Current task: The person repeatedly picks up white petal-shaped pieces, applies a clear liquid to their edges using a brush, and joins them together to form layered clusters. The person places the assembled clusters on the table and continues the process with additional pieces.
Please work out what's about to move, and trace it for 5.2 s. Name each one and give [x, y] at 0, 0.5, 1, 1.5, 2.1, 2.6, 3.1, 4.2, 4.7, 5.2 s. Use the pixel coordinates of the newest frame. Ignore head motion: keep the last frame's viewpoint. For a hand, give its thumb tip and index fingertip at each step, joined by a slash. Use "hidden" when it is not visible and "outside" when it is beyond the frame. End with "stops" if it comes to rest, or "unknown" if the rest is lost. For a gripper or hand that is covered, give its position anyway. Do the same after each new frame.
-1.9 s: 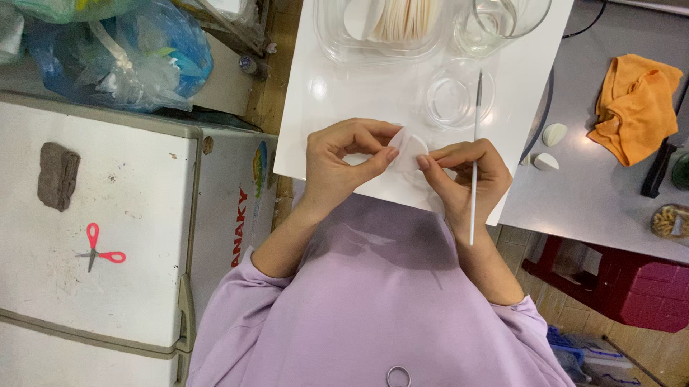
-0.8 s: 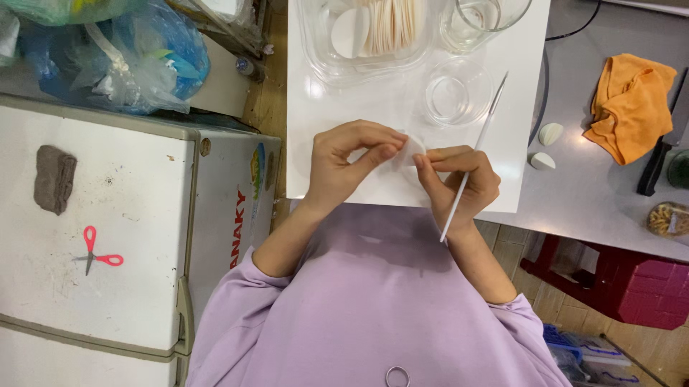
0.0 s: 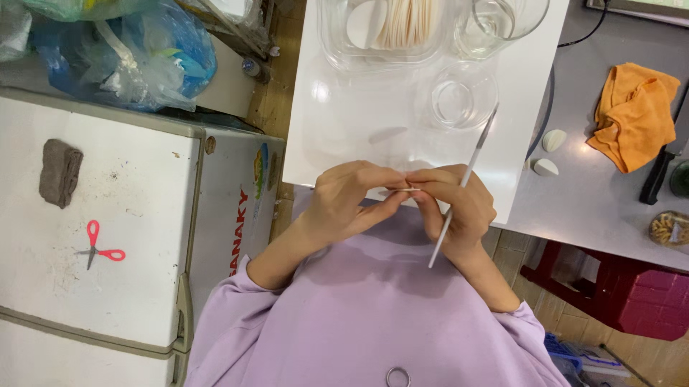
thin white paintbrush: [464, 184] [483, 176] [480, 173] [474, 175] [496, 170] [487, 176] [486, 180] [528, 174] [589, 161] outside
layered white petal cluster: [405, 189] [441, 176] [426, 166] [421, 168] [443, 157] [432, 172] [434, 178] [450, 182] [409, 171] [384, 151]
left hand: [405, 195]/[393, 178] [387, 138]/[377, 133] [388, 65]/[369, 27] [371, 33]/outside [413, 187]/[412, 185] [417, 169]/[413, 141] [422, 173]/[429, 151] [440, 207]/[428, 171] [386, 191]/[396, 158] [356, 164]/[372, 149]
right hand: [408, 183]/[422, 182] [430, 171]/[447, 161] [434, 165]/[443, 161] [429, 169]/[438, 164] [459, 157]/[458, 154] [447, 174]/[450, 167] [450, 193]/[446, 182] [475, 174]/[484, 156] [579, 176]/[528, 122] outside

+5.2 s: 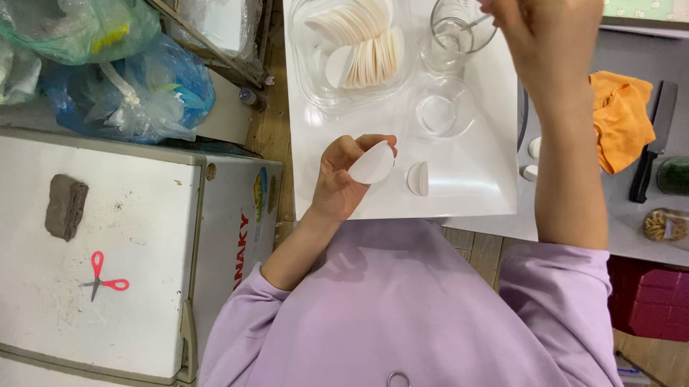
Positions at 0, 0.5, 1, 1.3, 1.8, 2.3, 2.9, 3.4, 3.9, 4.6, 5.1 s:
thin white paintbrush: [481, 18] [518, 180] [527, 221] [483, 184] [465, 175] [502, 182] [536, 196] [507, 264] [510, 256] [498, 221] [483, 221]
layered white petal cluster: [371, 163] [402, 180] [409, 176] [384, 161] [376, 159] [419, 208] [407, 197] [421, 212] [423, 211] [427, 186] [413, 191]
small stack of white petals: [419, 178] [419, 178] [419, 178] [419, 178] [424, 166] [434, 170] [454, 187] [421, 215] [420, 214] [423, 188] [408, 193]
left hand: [346, 176]/[361, 162] [371, 185]/[385, 178] [386, 186]/[393, 177] [361, 173]/[371, 161] [352, 175]/[363, 163] [398, 222]/[401, 201] [389, 204]/[395, 181] [401, 227]/[406, 191] [403, 231]/[411, 204] [407, 193]/[415, 181] [414, 199]/[409, 185]
right hand: outside/[495, 0] [479, 214]/[460, 174] [450, 197]/[469, 174] [437, 203]/[470, 191] [435, 177]/[450, 186] [454, 179]/[487, 190] [462, 183]/[498, 200] [450, 222]/[467, 245] [443, 216]/[468, 243] [433, 188]/[462, 217] [430, 189]/[451, 221]

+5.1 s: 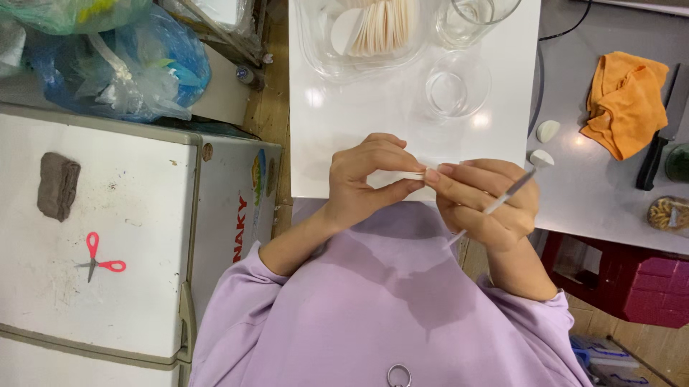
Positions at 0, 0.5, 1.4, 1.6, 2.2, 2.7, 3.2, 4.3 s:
thin white paintbrush: [492, 207] [485, 157] [616, 66] [516, 180] [486, 211] [471, 166] [522, 158] [500, 163]
layered white petal cluster: [418, 175] [429, 161] [371, 132] [382, 140] [382, 144] [418, 194] [491, 155] [468, 159]
small stack of white petals: [418, 175] [429, 160] hidden hidden hidden hidden hidden hidden
left hand: [418, 184]/[414, 169] [413, 164]/[424, 151] [362, 125]/[368, 110] [372, 130]/[381, 116] [373, 133]/[381, 117] [417, 175]/[402, 158] [327, 36]/[323, 24] [358, 43]/[342, 27]
right hand: [436, 174]/[458, 207] [435, 164]/[462, 164] [541, 36]/[530, 37] [490, 166]/[481, 155] [450, 199]/[438, 188] [422, 195]/[427, 168] [503, 156]/[499, 159] [478, 163]/[478, 159]

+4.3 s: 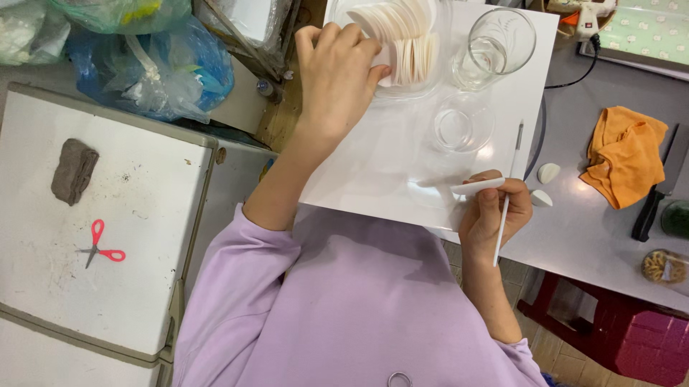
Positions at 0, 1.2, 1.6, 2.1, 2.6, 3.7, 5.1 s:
thin white paintbrush: [508, 193] [498, 193] [496, 191] [492, 185] [490, 178] [510, 175] [498, 199]
layered white petal cluster: [478, 186] [469, 186] [465, 185] [431, 177] [433, 169] [441, 167] [453, 210]
white petal piece: hidden [368, 48] [374, 50] [426, 163] [425, 167] [439, 167] hidden
left hand: [388, 66]/[376, 50] [347, 30]/[354, 23] [371, 36]/[358, 37] [419, 161]/[400, 166] [415, 165]/[404, 171] [441, 158]/[437, 138] [453, 220]/[457, 191]
right hand: [488, 190]/[487, 187] [478, 189]/[477, 187] [475, 187]/[473, 187] [438, 182]/[455, 180] [438, 168]/[452, 167] [451, 169]/[468, 168] [455, 208]/[466, 201]

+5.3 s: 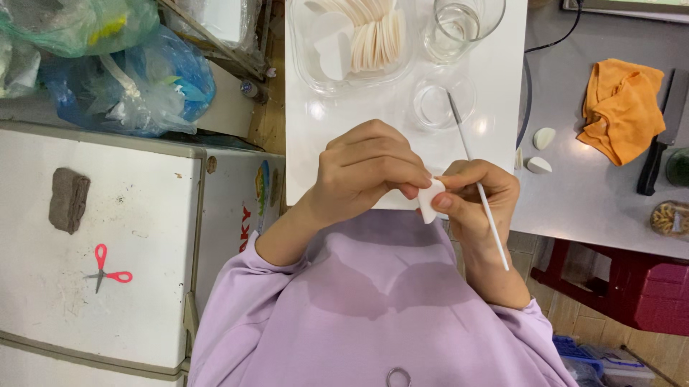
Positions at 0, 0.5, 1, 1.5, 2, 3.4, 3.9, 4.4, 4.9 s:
thin white paintbrush: [478, 181] [481, 179] [522, 171] [477, 185] [480, 181] [472, 181] [475, 178] [599, 171] [625, 172]
layered white petal cluster: [431, 199] [431, 197] [456, 176] [435, 189] [427, 183] [429, 184] [434, 181] [593, 155] [561, 157]
left hand: [431, 196]/[430, 175] [435, 218]/[433, 185] [460, 195]/[466, 157] [416, 225]/[420, 164] [430, 221]/[435, 164] [432, 206]/[436, 173] [433, 210]/[439, 163] [401, 215]/[392, 159] [356, 154]/[341, 121]
right hand: [435, 195]/[445, 189] [439, 195]/[448, 184] [443, 177]/[473, 166] [446, 215]/[447, 153] [431, 213]/[454, 146] [429, 204]/[445, 147] [429, 203]/[450, 136] [577, 150]/[618, 141] [637, 156]/[662, 134]

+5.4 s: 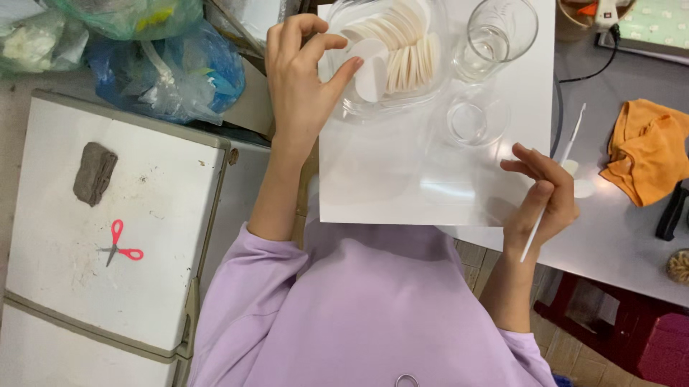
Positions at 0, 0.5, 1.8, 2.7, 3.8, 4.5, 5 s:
thin white paintbrush: [552, 183] [543, 192] [482, 192] [493, 183] [481, 175] [499, 171] [506, 187]
white petal piece: [367, 56] [372, 75] [426, 182] [441, 174] [436, 186] [436, 183] [452, 189]
left hand: [358, 63]/[340, 48] [361, 96]/[354, 91] [374, 91]/[367, 54] [413, 177]/[426, 167] [409, 190]/[418, 170] [421, 186]/[410, 164] [432, 214]/[438, 180]
right hand: [545, 180]/[531, 158] [504, 174]/[514, 163] [440, 181]/[447, 176] [453, 176]/[458, 173] [447, 181]/[454, 170] [450, 165]/[473, 170] [461, 185]/[474, 177]

